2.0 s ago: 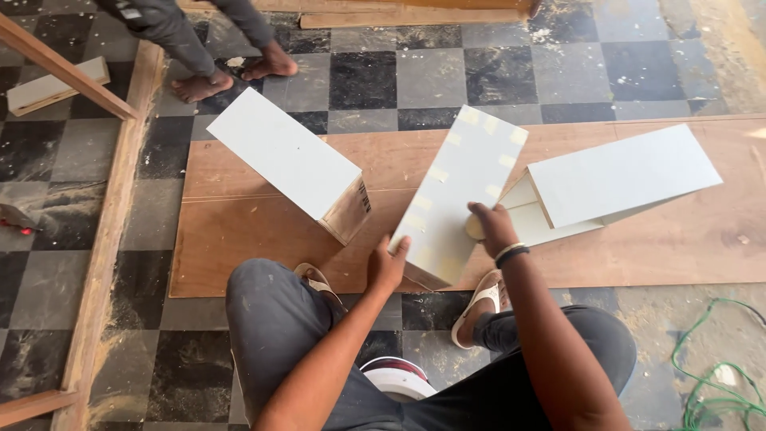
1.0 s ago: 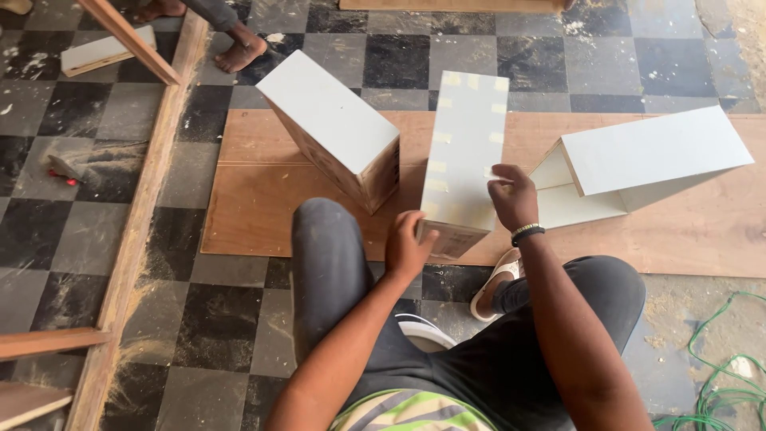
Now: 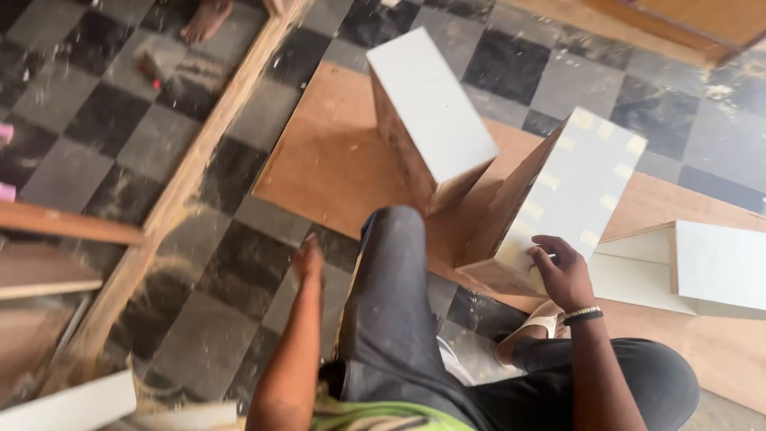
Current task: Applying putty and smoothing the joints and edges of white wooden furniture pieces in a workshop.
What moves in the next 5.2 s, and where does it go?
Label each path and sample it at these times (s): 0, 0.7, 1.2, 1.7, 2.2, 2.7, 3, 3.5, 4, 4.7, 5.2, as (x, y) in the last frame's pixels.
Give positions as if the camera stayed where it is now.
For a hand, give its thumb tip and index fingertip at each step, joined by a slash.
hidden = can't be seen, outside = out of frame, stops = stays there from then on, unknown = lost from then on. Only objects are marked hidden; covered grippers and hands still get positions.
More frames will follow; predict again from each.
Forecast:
crumpled ball of masking tape: (539, 275) (546, 273) (545, 274) (545, 274) (545, 272) (547, 273) (546, 273) (530, 272) (488, 244) (468, 254) (436, 247)
left hand: (309, 233)/(305, 244) (524, 270)/(522, 238) (509, 271)/(515, 248) (510, 254)/(510, 252) (476, 224)/(475, 228) (481, 240)/(481, 245) (474, 224)/(468, 224) (521, 275)/(518, 262) (492, 256)/(491, 229) (493, 264)/(483, 236) (454, 252)/(447, 241)
right hand: (534, 249)/(535, 239) (554, 249)/(548, 243) (554, 247)/(547, 240) (554, 245)/(546, 241) (555, 245)/(547, 240) (556, 245)/(549, 240) (560, 244)/(546, 241) (567, 247)/(534, 244) (495, 248)/(490, 229) (483, 254)/(484, 244) (498, 278)/(521, 255)

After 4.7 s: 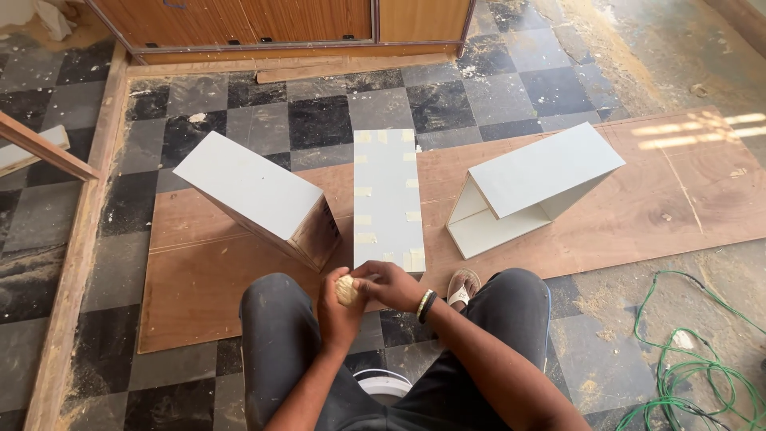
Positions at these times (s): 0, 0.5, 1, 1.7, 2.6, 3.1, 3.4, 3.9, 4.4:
crumpled ball of masking tape: (346, 290) (325, 299) (338, 308) (352, 306) (356, 305) (379, 327) (376, 318) stops
left hand: (368, 286)/(348, 268) (340, 294)/(332, 287) (352, 299)/(349, 294) (367, 299)/(362, 295) (353, 298)/(367, 291) (392, 338)/(393, 318) (388, 322)/(387, 315) stops
right hand: (357, 282)/(359, 273) (388, 292)/(395, 263) (398, 291)/(402, 270) (397, 278)/(400, 276) (362, 312)/(371, 299) (387, 285)/(388, 284) (411, 289)/(412, 264) (412, 291)/(414, 276) (411, 274)/(409, 268)

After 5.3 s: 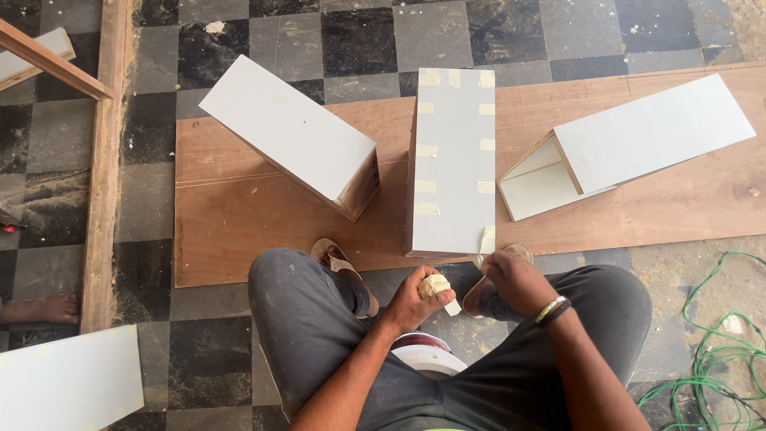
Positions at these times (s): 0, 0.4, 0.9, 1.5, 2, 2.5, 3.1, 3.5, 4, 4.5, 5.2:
crumpled ball of masking tape: (433, 286) (433, 291) (430, 288) (424, 286) (429, 290) (424, 280) (420, 277) (442, 251) (459, 247) (458, 226) (456, 220)
left hand: (453, 296)/(442, 284) (452, 301)/(442, 285) (448, 305)/(441, 268) (442, 298)/(438, 275) (445, 304)/(446, 274) (433, 288)/(435, 261) (405, 263)/(430, 258) (404, 269)/(433, 249) (452, 299)/(450, 253) (435, 277)/(428, 266) (425, 253)/(425, 245)
right hand: (489, 267)/(489, 269) (454, 301)/(449, 292) (484, 237)/(479, 226) (496, 269)/(490, 267) (459, 292)/(456, 283) (454, 272)/(451, 262) (427, 309)/(424, 293) (448, 241)/(444, 227) (446, 245)/(444, 237) (454, 214)/(450, 215) (437, 214)/(440, 211)

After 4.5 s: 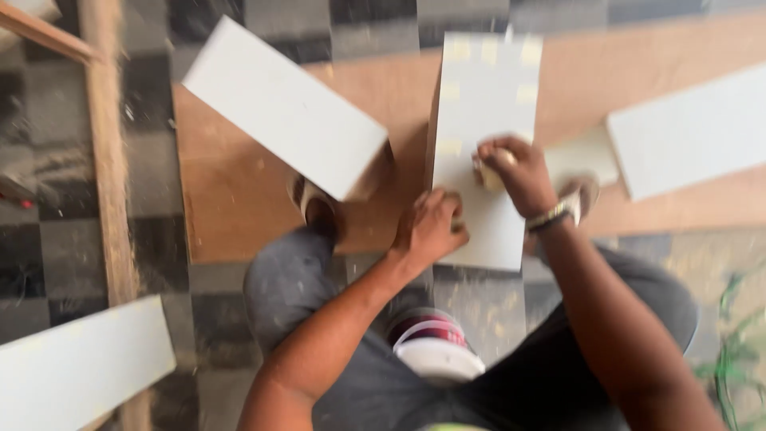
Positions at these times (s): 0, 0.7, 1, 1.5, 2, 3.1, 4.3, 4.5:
crumpled ball of masking tape: (492, 170) (493, 165) (495, 163) (493, 163) (493, 164) (496, 163) (410, 168) (417, 171)
left hand: (462, 228)/(454, 215) (450, 200)/(451, 192) (459, 205)/(452, 193) (459, 208)/(445, 198) (463, 209)/(448, 200) (392, 151)/(385, 155) (431, 170)/(426, 158) (439, 172)/(433, 165)
right hand: (489, 156)/(483, 156) (470, 158)/(473, 153) (470, 162)/(476, 157) (468, 161)/(475, 156) (468, 163)/(474, 160) (472, 164)/(477, 159) (510, 183)/(505, 171) (504, 181)/(499, 174)

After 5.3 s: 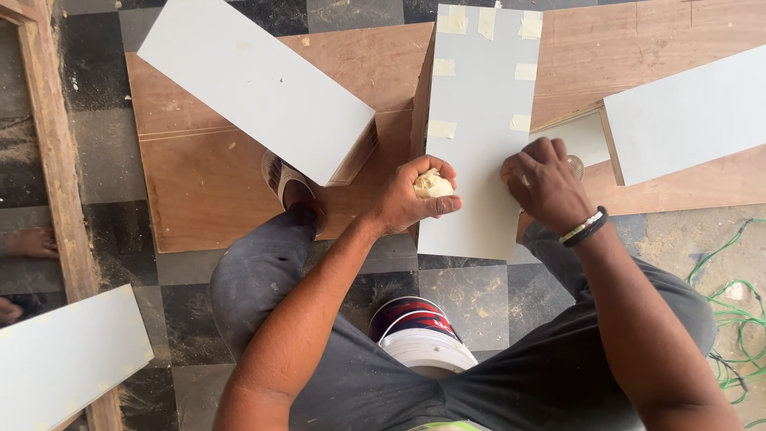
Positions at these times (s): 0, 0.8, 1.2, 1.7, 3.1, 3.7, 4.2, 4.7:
crumpled ball of masking tape: (432, 187) (429, 191) (412, 185) (410, 185) (437, 157) (419, 170) (433, 179) (492, 132)
left hand: (460, 203)/(454, 180) (443, 192)/(447, 172) (431, 175)/(431, 162) (433, 170)/(435, 168) (447, 162)/(446, 125) (429, 154)/(433, 154) (400, 148)/(444, 137) (435, 152)/(424, 153)
right hand: (508, 182)/(507, 172) (537, 171)/(554, 175) (525, 181)/(526, 181) (527, 165)/(524, 163) (451, 161)/(436, 145) (443, 164)/(442, 180) (428, 217)/(430, 152) (468, 145)/(493, 107)

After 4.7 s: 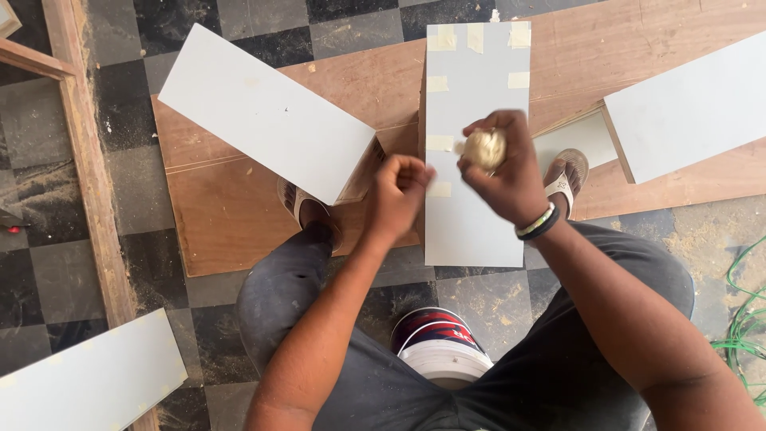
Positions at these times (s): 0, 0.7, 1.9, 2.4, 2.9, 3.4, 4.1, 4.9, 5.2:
white wooden drawer box with masking tape strips: (476, 144) (476, 144) (476, 144) (476, 144) (476, 144) (476, 144) (476, 144) (454, 201) (456, 185)
crumpled ball of masking tape: (485, 148) (464, 166) (484, 143) (483, 143) (482, 144) (444, 162) (416, 163) (407, 169) (407, 165)
left hand: (433, 170)/(424, 171) (456, 192)/(434, 168) (447, 195)/(434, 178) (448, 190)/(430, 185) (377, 160)/(372, 164) (418, 163)/(420, 161) (407, 151)/(417, 149) stops
right hand: (462, 162)/(484, 125) (449, 189)/(453, 150) (475, 140)/(471, 132) (472, 140)/(469, 133) (471, 143)/(467, 134) (438, 160)/(430, 149) (467, 143)/(467, 134) (476, 143)/(482, 143) (480, 126)/(492, 125)

